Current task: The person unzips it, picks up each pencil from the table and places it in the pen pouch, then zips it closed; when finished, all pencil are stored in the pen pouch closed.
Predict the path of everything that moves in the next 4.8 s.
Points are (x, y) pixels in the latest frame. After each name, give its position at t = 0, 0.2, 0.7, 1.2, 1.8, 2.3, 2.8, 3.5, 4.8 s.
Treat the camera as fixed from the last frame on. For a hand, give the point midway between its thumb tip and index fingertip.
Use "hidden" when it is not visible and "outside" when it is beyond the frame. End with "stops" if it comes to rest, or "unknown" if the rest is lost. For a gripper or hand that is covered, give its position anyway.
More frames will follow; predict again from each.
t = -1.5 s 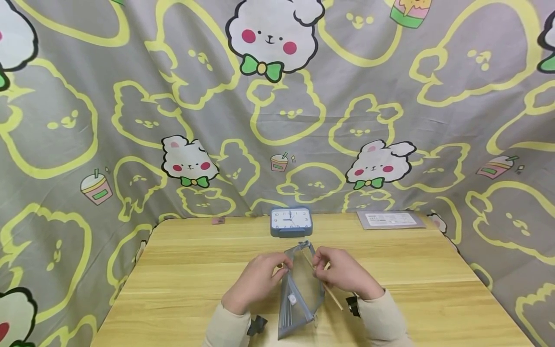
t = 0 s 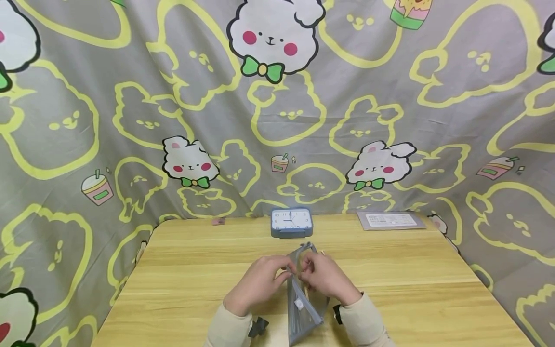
yellow pencil: (305, 287) (298, 275) hidden hidden hidden hidden hidden hidden hidden
dark green pencil: (344, 281) (344, 281) (344, 281) (341, 278) (338, 278) (332, 271) (324, 282) (324, 289) (313, 291)
right hand: (301, 277) (304, 275) (337, 262) (335, 276) (337, 272) (334, 268) (325, 277) (320, 283) (311, 282)

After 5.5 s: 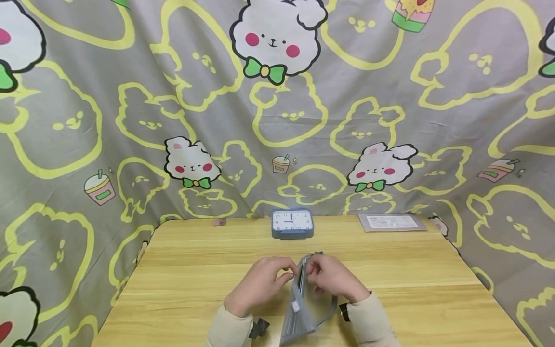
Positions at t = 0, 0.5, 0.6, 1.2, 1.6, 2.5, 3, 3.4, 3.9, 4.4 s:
gray mesh pen pouch: (304, 302) (304, 298) (303, 299) (296, 300) (301, 300) (313, 306) (313, 307) (313, 302) (313, 294) (320, 295)
dark green pencil: (303, 280) (297, 294) (297, 294) (297, 294) (297, 294) hidden hidden hidden hidden hidden
left hand: (297, 278) (297, 279) (297, 279) (295, 277) (296, 278) (280, 309) (277, 312) (275, 306) (273, 296) (274, 298)
right hand: (309, 280) (331, 257) (327, 259) (318, 274) (324, 276) (350, 286) (351, 291) (351, 285) (353, 280) (275, 313)

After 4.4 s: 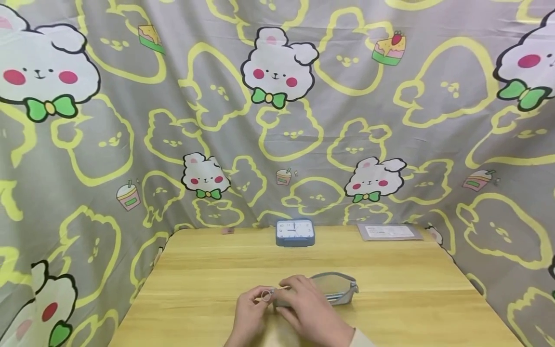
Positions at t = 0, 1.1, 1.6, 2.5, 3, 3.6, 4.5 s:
gray mesh pen pouch: (317, 291) (323, 290) (323, 290) (315, 293) (299, 294) (306, 295) (301, 291)
left hand: (276, 295) (276, 301) (278, 300) (284, 301) (262, 291) stops
right hand: (276, 305) (267, 302) (273, 301) (296, 299) (349, 282) (362, 281) (338, 292)

